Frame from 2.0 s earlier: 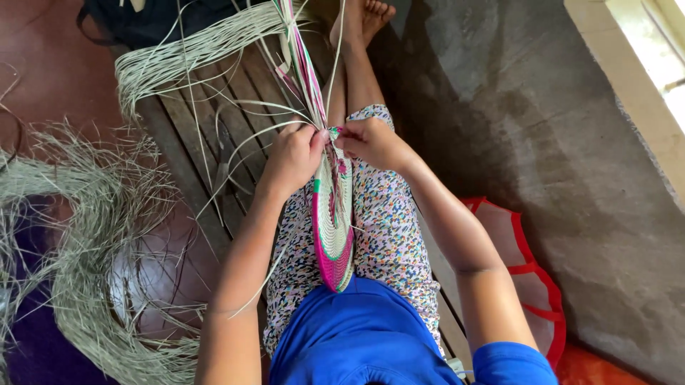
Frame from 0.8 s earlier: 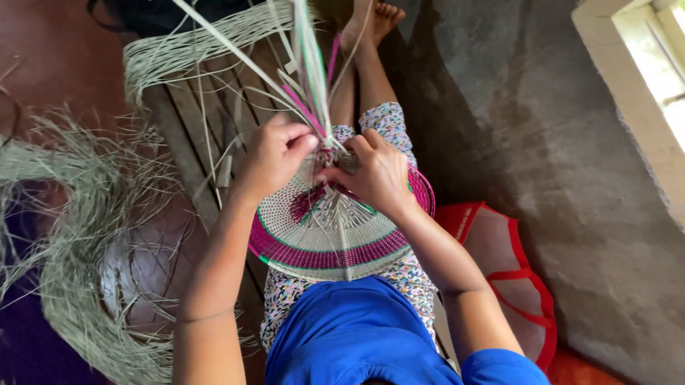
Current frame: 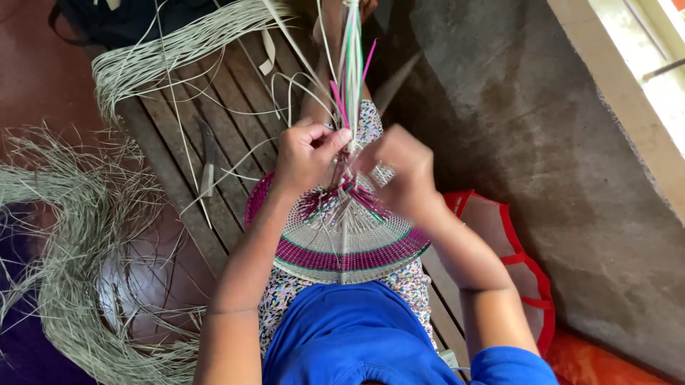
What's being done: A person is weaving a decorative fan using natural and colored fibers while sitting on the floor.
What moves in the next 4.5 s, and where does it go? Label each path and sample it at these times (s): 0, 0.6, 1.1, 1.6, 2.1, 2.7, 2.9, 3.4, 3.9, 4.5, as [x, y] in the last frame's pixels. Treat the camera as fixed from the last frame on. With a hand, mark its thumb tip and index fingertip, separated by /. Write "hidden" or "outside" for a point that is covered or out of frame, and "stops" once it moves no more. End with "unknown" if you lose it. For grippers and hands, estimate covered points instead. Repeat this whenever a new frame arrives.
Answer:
round woven fan with pink, green and natural fibers: [342, 209] [349, 211] [364, 225] [338, 209] [341, 200] [348, 205] [348, 204] [346, 202] [344, 202] [336, 202]
left hand: [350, 134]/[341, 146] [367, 151]/[344, 143] [364, 149]/[350, 154] [347, 139]/[322, 145] [338, 130]/[328, 135] [334, 134]/[332, 140] [332, 136]/[333, 139] [327, 137]/[333, 133] [328, 135]/[332, 135] [331, 124]/[321, 134]
right hand: [356, 164]/[362, 170] [379, 129]/[379, 137] [345, 178]/[340, 140] [329, 138]/[347, 114] [342, 137]/[348, 115] [366, 133]/[366, 126] [361, 120]/[356, 99] [346, 69]/[348, 64] [350, 96]/[364, 93] [338, 143]/[339, 143]

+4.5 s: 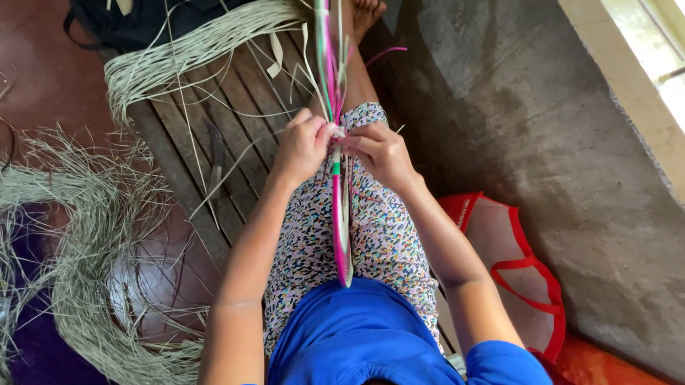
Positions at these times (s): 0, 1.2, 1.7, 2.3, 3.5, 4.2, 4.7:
round woven fan with pink, green and natural fibers: [340, 205] [325, 201] [340, 206] [345, 205] [349, 212] [346, 208] [346, 207]
left hand: [336, 127]/[325, 137] [306, 141]/[307, 141] [341, 136]/[334, 130] [345, 127]/[343, 140] [359, 141]/[354, 147] [356, 128]/[348, 133] [353, 128]/[339, 133]
right hand: [342, 146]/[343, 146] [304, 171]/[328, 141] [332, 160]/[356, 123] [347, 179]/[352, 197] [374, 166]/[376, 175] [372, 91]/[382, 97] [362, 146]/[370, 148]

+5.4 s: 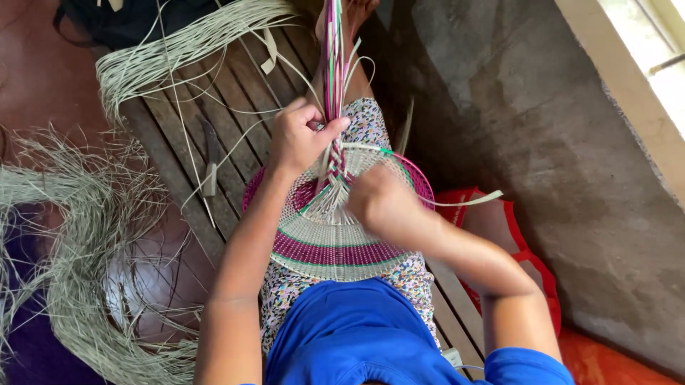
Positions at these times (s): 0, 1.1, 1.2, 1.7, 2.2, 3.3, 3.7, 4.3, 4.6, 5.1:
round woven fan with pink, green and natural fibers: [337, 205] [338, 210] [338, 211] [338, 213] [336, 210] [327, 211] [317, 205] [346, 211] stops
left hand: [347, 123]/[320, 129] [335, 130]/[324, 136] [336, 131]/[322, 136] [335, 132]/[326, 133] [340, 127]/[320, 134] [321, 126]/[306, 140] [287, 121]/[266, 141] [350, 144]/[351, 143] stops
right hand: [347, 201]/[355, 210] [341, 205]/[357, 186] [347, 165]/[359, 151] [361, 96]/[355, 102] [351, 198]/[370, 194] [326, 172]/[319, 123] [294, 171]/[312, 135] [347, 114]/[345, 103] [344, 116]/[344, 99] [340, 110]/[340, 74]

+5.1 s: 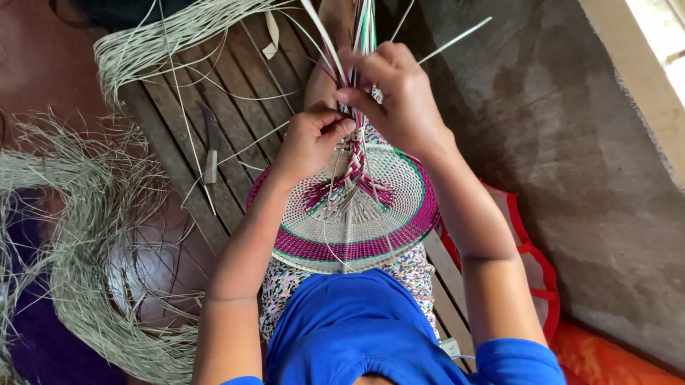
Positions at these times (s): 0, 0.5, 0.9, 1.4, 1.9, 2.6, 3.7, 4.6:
round woven fan with pink, green and natural fibers: [347, 201] [344, 200] [347, 202] [353, 207] [359, 213] [345, 198] [356, 197] [357, 197]
left hand: [351, 128]/[350, 129] [352, 121]/[338, 132] [366, 127]/[343, 133] [352, 111]/[333, 125] [347, 135]/[344, 124] [340, 122]/[331, 127] [346, 122]/[341, 126] [344, 125]/[344, 123]
right hand: [342, 94]/[343, 55] [365, 153]/[355, 150] [356, 92]/[375, 61] [416, 204]/[437, 168] [353, 258]/[367, 251] [342, 142]/[353, 143] [351, 113]/[359, 110] [366, 106]/[368, 111]

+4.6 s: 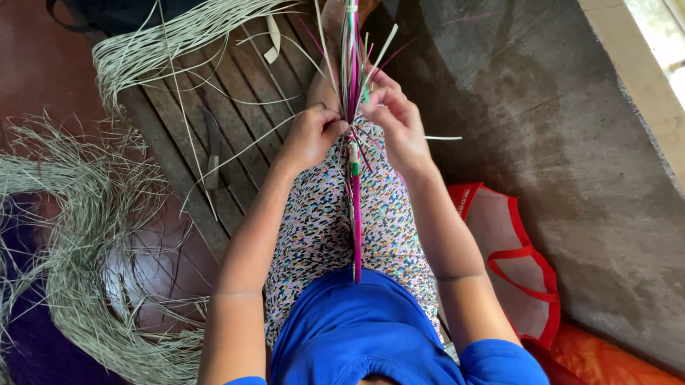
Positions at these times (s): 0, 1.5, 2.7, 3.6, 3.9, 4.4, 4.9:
left hand: [343, 129]/[343, 127] [334, 132]/[331, 131] [331, 128]/[335, 133] [341, 118]/[332, 127] [341, 127]/[329, 129] [341, 123]/[321, 135] [342, 132]/[323, 132]
right hand: [365, 111]/[368, 115] [594, 346]/[505, 349] [351, 148]/[347, 148] [356, 147]/[347, 138] [341, 90]/[350, 83] [352, 180]/[354, 176] [354, 103]/[349, 113]

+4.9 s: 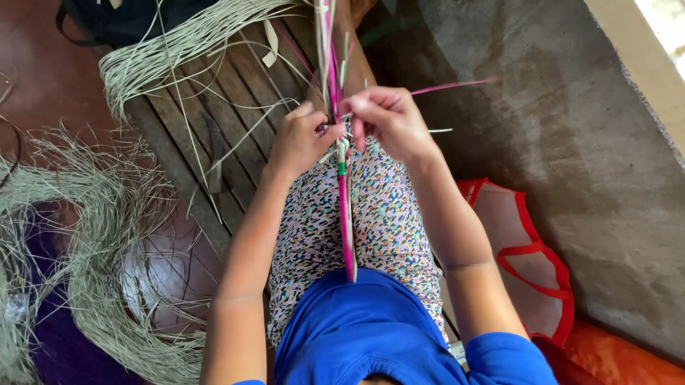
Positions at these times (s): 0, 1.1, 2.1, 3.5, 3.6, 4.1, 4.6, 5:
round woven fan with pink, green and natural fibers: [346, 200] [316, 200] [365, 213] [389, 241] [389, 239] [379, 239] [337, 205] [335, 204]
left hand: [341, 130]/[323, 131] [305, 150]/[279, 160] [372, 132]/[358, 143] [359, 142]/[347, 151] [364, 143]/[355, 152] [340, 159]/[325, 154] [325, 114]/[322, 132] [323, 117]/[319, 133]
right hand: [351, 100]/[346, 111] [295, 193]/[318, 147] [391, 112]/[395, 81] [504, 152]/[481, 132] [357, 170]/[373, 105] [326, 166]/[346, 121] [318, 125]/[336, 108] [338, 108]/[345, 98]

